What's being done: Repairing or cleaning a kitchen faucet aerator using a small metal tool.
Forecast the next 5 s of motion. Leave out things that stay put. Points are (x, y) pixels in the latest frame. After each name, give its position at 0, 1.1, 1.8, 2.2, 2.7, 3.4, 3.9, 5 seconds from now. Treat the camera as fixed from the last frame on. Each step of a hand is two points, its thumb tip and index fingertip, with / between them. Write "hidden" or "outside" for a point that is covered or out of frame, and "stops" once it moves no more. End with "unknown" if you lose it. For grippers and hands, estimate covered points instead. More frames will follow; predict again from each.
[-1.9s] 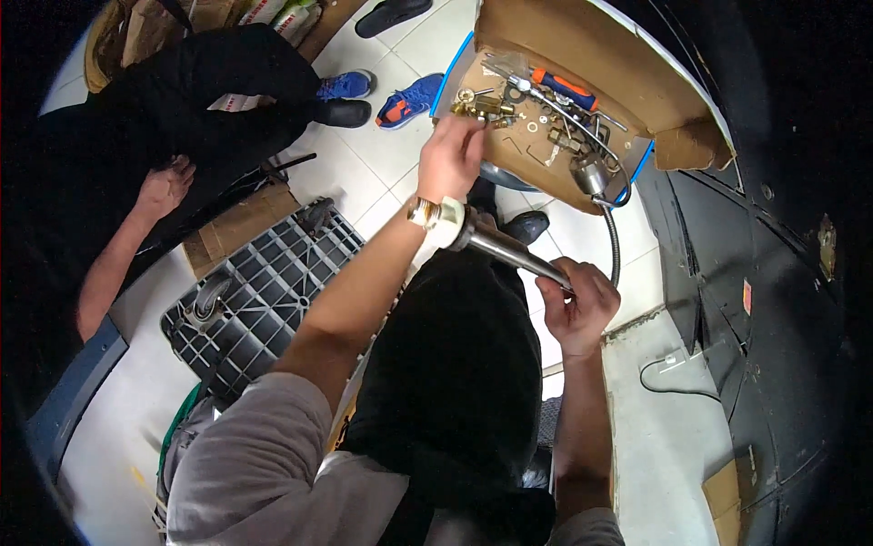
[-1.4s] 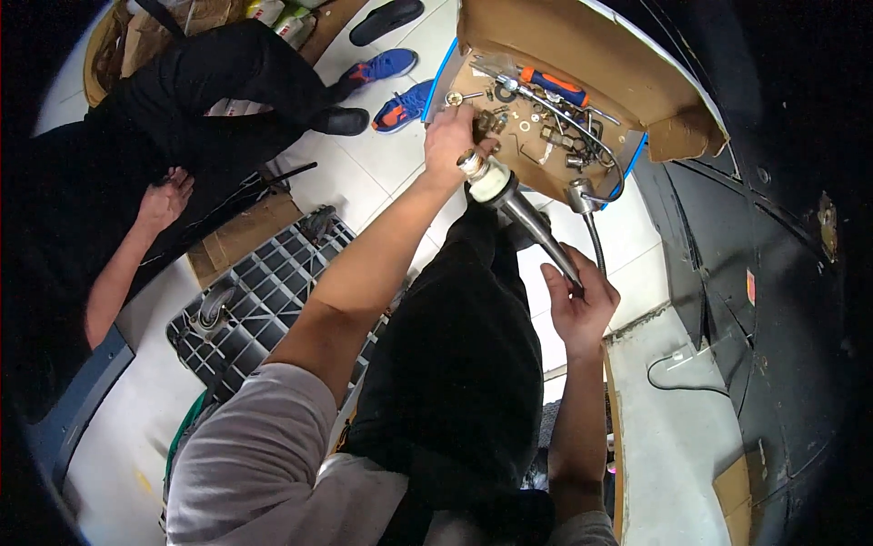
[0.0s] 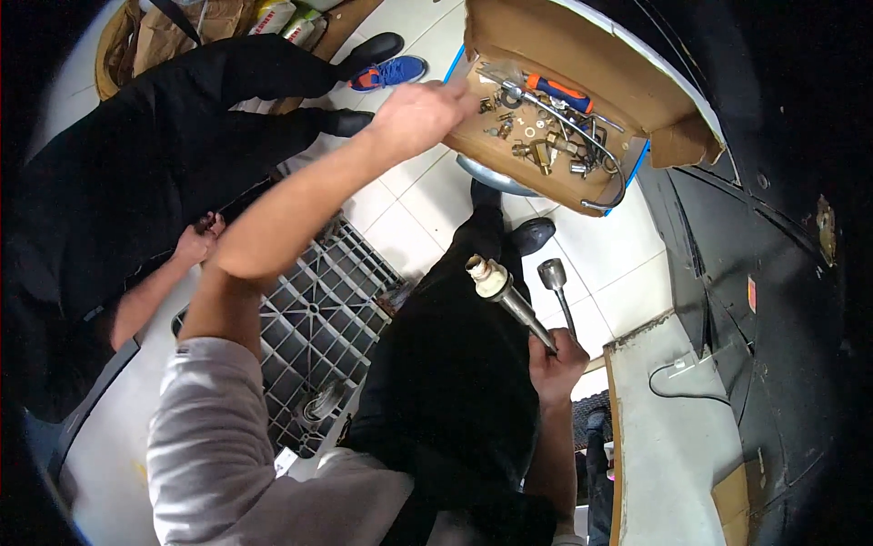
steel faucet with flexible hose and spray head: (527, 315) (517, 301) (526, 145) (501, 155) stops
cylindrical faucet handle with brass interior: (458, 82) (474, 123) (393, 143) (424, 279) outside outside outside hidden
left hand: (459, 111)/(455, 103) (482, 143)/(474, 99) (409, 161)/(379, 123) (419, 299)/(417, 275) outside outside unknown
right hand: (536, 331)/(546, 343) (529, 328)/(539, 335) (544, 169)/(556, 154) (469, 271)/(468, 301) outside outside outside unknown

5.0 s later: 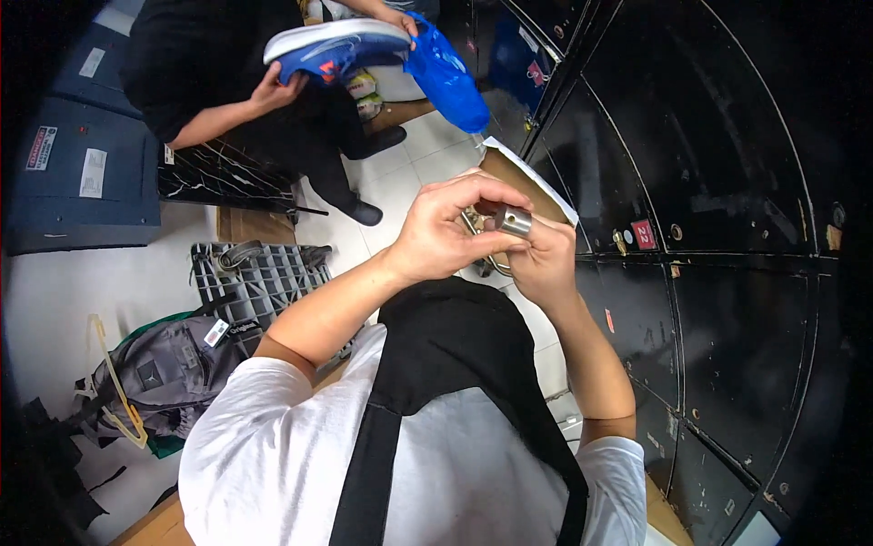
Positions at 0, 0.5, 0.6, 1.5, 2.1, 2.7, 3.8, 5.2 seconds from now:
cylindrical faucet handle with brass interior: (514, 221) (424, 295) (412, 300) (408, 307) (408, 320) (413, 318) (460, 269) (456, 261)
small dark hex key: hidden hidden hidden hidden hidden hidden (473, 266) (481, 248)
left hand: (516, 239)/(518, 202) (420, 284)/(429, 283) (421, 295)/(423, 294) (418, 303)/(419, 302) (419, 319)/(418, 315) (430, 323)/(424, 312) (482, 286)/(463, 258) (466, 286)/(462, 248)
right hand: (496, 229)/(491, 218) (499, 301)/(501, 303) (504, 286)/(505, 290) (511, 258)/(513, 248) (490, 242)/(491, 239) (489, 253)/(491, 255) (490, 267)/(486, 258) (489, 248)/(481, 257)

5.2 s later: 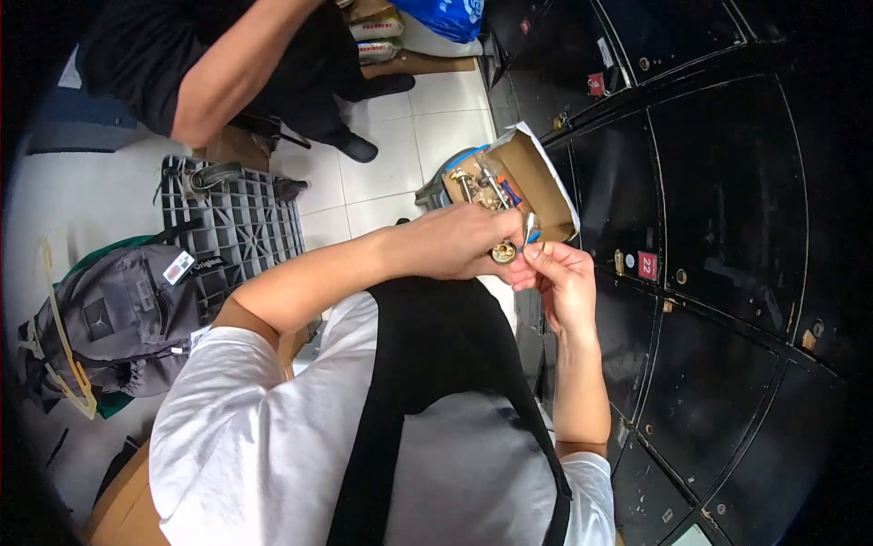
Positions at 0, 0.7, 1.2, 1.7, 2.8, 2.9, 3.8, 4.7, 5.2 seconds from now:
cylindrical faucet handle with brass interior: (503, 251) (505, 256) (504, 258) (500, 256) (484, 246) (486, 247) (472, 240) (479, 244) (459, 236)
small dark hex key: (525, 243) (522, 261) (520, 259) (520, 257) (512, 257) (511, 260) (507, 252) (502, 249) (487, 245)
left hand: (508, 279)/(513, 240) (504, 290)/(505, 249) (497, 287)/(503, 249) (498, 295)/(505, 257) (498, 284)/(503, 253) (499, 281)/(502, 251) (488, 275)/(493, 250) (487, 270)/(491, 243) (475, 268)/(476, 243)
right hand: (534, 246)/(522, 252) (518, 275)/(521, 256) (527, 264)/(514, 256) (523, 268)/(525, 262) (531, 264)/(531, 253) (526, 264)/(518, 268) (523, 256)/(526, 248) (512, 250)/(510, 255) (500, 246)/(503, 258)

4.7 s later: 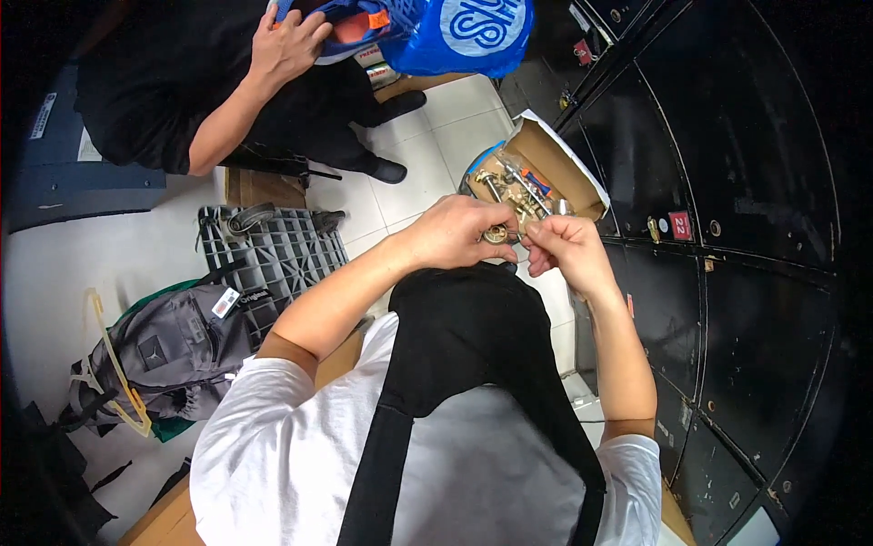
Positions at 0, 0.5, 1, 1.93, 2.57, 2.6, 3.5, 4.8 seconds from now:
cylindrical faucet handle with brass interior: (495, 233) (475, 229) (478, 232) (489, 253) (485, 249) (485, 250) (490, 249) hidden
small dark hex key: (518, 235) (502, 232) (509, 232) (516, 260) (510, 257) (510, 259) (517, 254) (581, 238)
left hand: (508, 259)/(506, 230) (496, 258)/(493, 234) (498, 258)/(495, 233) (503, 276)/(499, 255) (502, 276)/(500, 256) (503, 277)/(500, 257) (503, 274)/(501, 253) (515, 200)/(505, 191)
right hand: (528, 234)/(528, 239) (515, 231)/(521, 243) (519, 242)/(521, 240) (528, 260)/(528, 269) (527, 253)/(530, 256) (526, 254)/(528, 258) (530, 260)/(524, 250) (583, 241)/(592, 224)

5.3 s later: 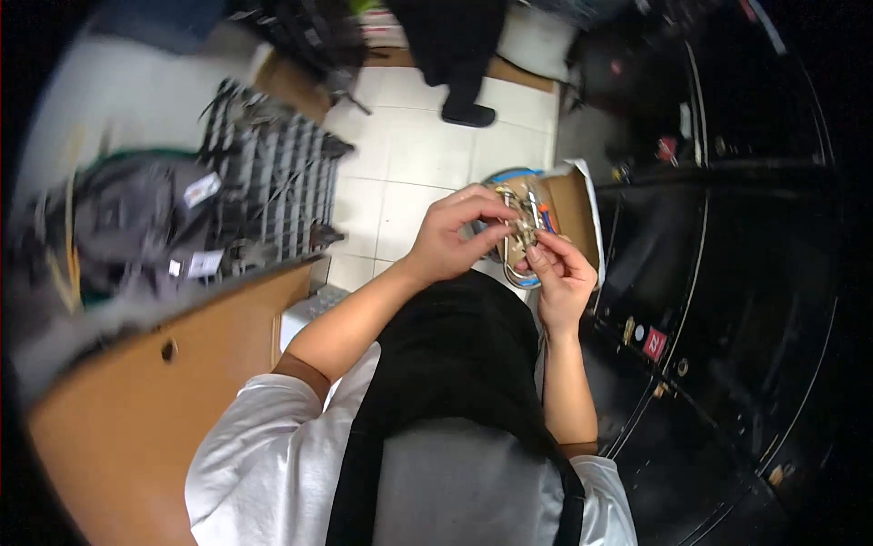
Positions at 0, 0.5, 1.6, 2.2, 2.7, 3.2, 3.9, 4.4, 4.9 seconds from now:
left hand: (507, 230)/(511, 214) (363, 384)/(357, 381) (374, 496)/(381, 503) (335, 508)/(340, 507) (285, 501)/(285, 500) (243, 459)/(251, 459) (216, 441)/(220, 441) (160, 411)/(161, 409) (165, 420)/(166, 417)
right hand: (532, 254)/(537, 235) (369, 376)/(360, 374) (262, 521)/(265, 525) (252, 531)/(255, 534) (221, 522)/(220, 523) (189, 473)/(188, 472) (141, 439)/(141, 439) (128, 408)/(128, 407) (117, 370)/(118, 369)

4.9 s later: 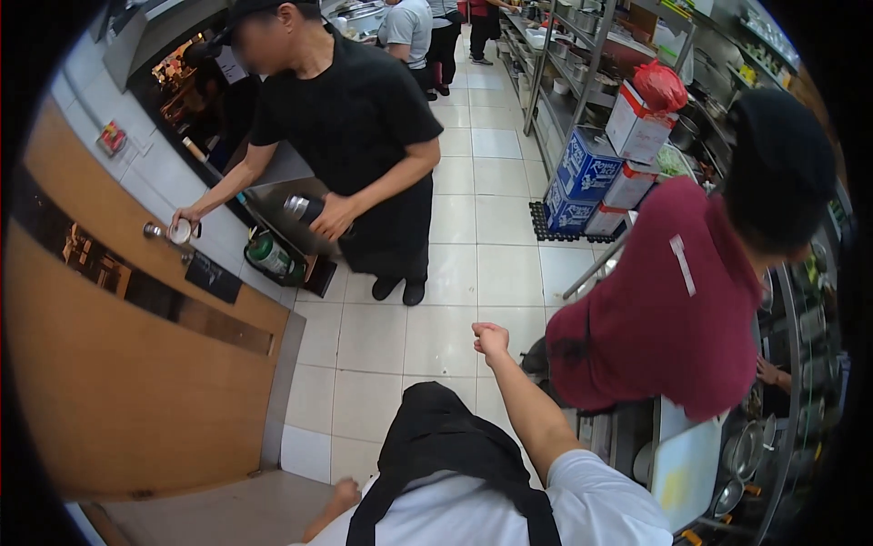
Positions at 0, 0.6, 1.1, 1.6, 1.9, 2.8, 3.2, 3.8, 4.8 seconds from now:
left hand: (355, 478)/(354, 464) (371, 326)/(374, 321) (416, 216)/(415, 219) (436, 139)/(435, 146) (461, 91)/(460, 95) (462, 35)/(460, 37) (456, 28)/(454, 31) (430, 18)/(429, 20) (424, 9)/(423, 11)
right hand: (468, 327)/(469, 327) (527, 250)/(528, 252) (503, 156)/(504, 159) (516, 105)/(517, 107) (518, 89)/(519, 91) (488, 30)/(488, 31) (475, 21)/(475, 23) (446, 1)/(445, 2) (439, 2)/(439, 3)

